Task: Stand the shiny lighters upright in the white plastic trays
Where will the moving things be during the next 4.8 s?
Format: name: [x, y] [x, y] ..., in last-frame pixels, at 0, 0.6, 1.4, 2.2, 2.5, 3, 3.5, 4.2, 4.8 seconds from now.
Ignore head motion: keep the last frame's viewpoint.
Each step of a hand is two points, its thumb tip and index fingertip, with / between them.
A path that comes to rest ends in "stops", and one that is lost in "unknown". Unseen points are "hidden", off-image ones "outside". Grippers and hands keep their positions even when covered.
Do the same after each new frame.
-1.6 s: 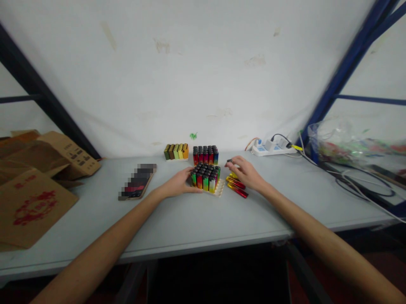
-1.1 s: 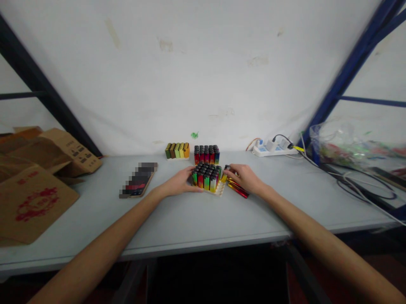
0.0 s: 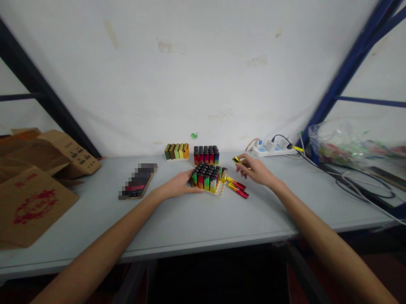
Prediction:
shiny green lighter: [240, 161] [241, 163] [238, 165] [239, 168] [234, 167] [227, 176] [224, 175] stops
shiny red-gold lighter: [237, 183] [237, 183] [237, 183] [237, 183] [237, 183] [237, 183] [237, 182] [236, 181] [240, 164]
right hand: [236, 165]/[235, 163] [235, 162]/[239, 166] [236, 158]/[239, 171] [236, 156]/[239, 173] [233, 161]/[228, 166] [226, 173]/[228, 170] [222, 180]/[229, 179] [230, 181]/[234, 182] [234, 166]/[236, 163]

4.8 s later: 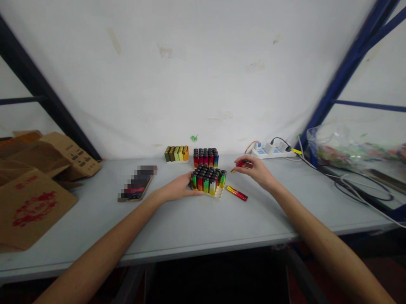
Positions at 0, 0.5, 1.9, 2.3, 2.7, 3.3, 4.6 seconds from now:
shiny red-gold lighter: [239, 166] [239, 168] [232, 176] [223, 181] stops
shiny red-gold lighter: [237, 193] [237, 193] [237, 193] [237, 193] [237, 193] [237, 193] [238, 175]
right hand: [234, 169]/[235, 165] [233, 164]/[234, 173] [228, 171]/[235, 178] [221, 183]/[228, 185] [219, 184]/[228, 184] [228, 188]/[235, 187] [231, 170]/[236, 174]

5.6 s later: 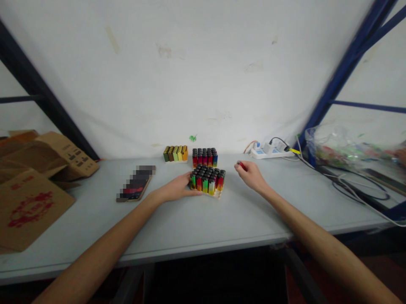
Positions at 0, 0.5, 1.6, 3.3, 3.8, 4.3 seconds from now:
white tray of green, red and silver lighters: [207, 182] [207, 181] [208, 181] [205, 169] [206, 170] [205, 174]
shiny red-gold lighter: [242, 167] [234, 173] [220, 183] [217, 170] [217, 170] [217, 173]
left hand: [203, 194]/[202, 179] [203, 194]/[202, 177] [203, 194]/[202, 176] [204, 181]/[198, 169] [203, 181]/[199, 169] [204, 186]/[201, 170]
right hand: [234, 165]/[242, 173] [228, 169]/[231, 174] [217, 187]/[223, 187] [211, 181]/[213, 171] [211, 181]/[212, 171] [212, 185]/[213, 174]

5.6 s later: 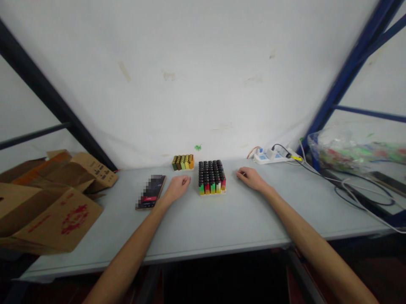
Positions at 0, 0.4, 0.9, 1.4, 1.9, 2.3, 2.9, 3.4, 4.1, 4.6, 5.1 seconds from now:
white tray of green, red and silver lighters: [212, 183] [212, 183] [212, 182] [213, 182] [208, 185] [195, 185] [191, 182] [201, 170] stops
white tray of red, pink and blue lighters: [211, 165] [211, 165] [211, 165] [211, 165] [211, 169] [212, 170] [227, 174] [227, 181] [223, 183] [222, 186] [228, 186]
shiny red-gold lighter: [223, 183] [223, 183] [224, 183] [225, 182] [221, 187] [207, 186] [203, 182] hidden hidden hidden hidden
left hand: [191, 178]/[184, 186] [191, 173]/[187, 184] [208, 190]/[202, 167] [210, 195]/[203, 168] [204, 199]/[203, 173] [190, 199]/[193, 170] [187, 194]/[188, 169] [199, 180]/[193, 162] [193, 177]/[195, 174] [204, 184]/[205, 185] [207, 186]/[209, 181]
right hand: [238, 173]/[238, 176] [232, 172]/[229, 163] [217, 193]/[215, 169] [223, 167]/[219, 158] [222, 169]/[216, 161] [217, 181]/[219, 156] [233, 184]/[231, 157] [234, 191]/[228, 161] [215, 192]/[209, 168] [212, 191]/[210, 172] [215, 181]/[220, 167]

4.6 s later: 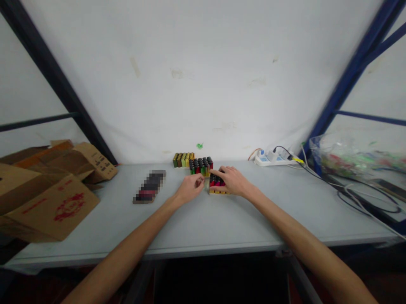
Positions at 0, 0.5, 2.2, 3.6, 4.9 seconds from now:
white tray of red, pink and blue lighters: [221, 183] [228, 183] stops
left hand: [204, 182]/[204, 184] [206, 185]/[208, 180] [230, 196]/[224, 170] [227, 198]/[222, 168] [225, 198]/[220, 169]
right hand: [211, 189]/[210, 171] [214, 179]/[221, 166] [225, 166]/[229, 175] [224, 175]/[219, 170] [235, 169]/[226, 168]

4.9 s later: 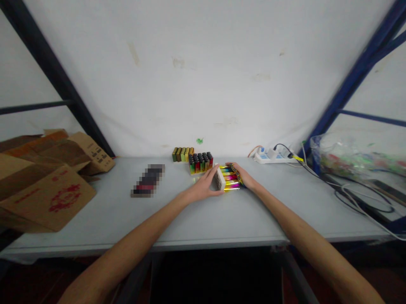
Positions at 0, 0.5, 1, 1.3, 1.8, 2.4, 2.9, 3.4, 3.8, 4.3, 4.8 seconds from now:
row of shiny pink, red and blue lighters: [237, 175] [237, 175] [239, 176] [240, 177] [241, 179] [244, 179] [251, 175] [251, 175] [251, 175] [251, 175] hidden
row of shiny multicolored lighters: hidden hidden [230, 176] [230, 176] [230, 176] [230, 176] [229, 179] [229, 179] [230, 176] [236, 175] [240, 178]
right hand: [234, 166]/[225, 164] [234, 166]/[225, 164] [235, 167]/[227, 163] [234, 168]/[228, 165] [235, 170]/[229, 169] [237, 167]/[234, 168] [222, 170]/[217, 161] [221, 174]/[215, 167] [225, 172]/[220, 167] [230, 170]/[224, 163] [234, 168]/[228, 164]

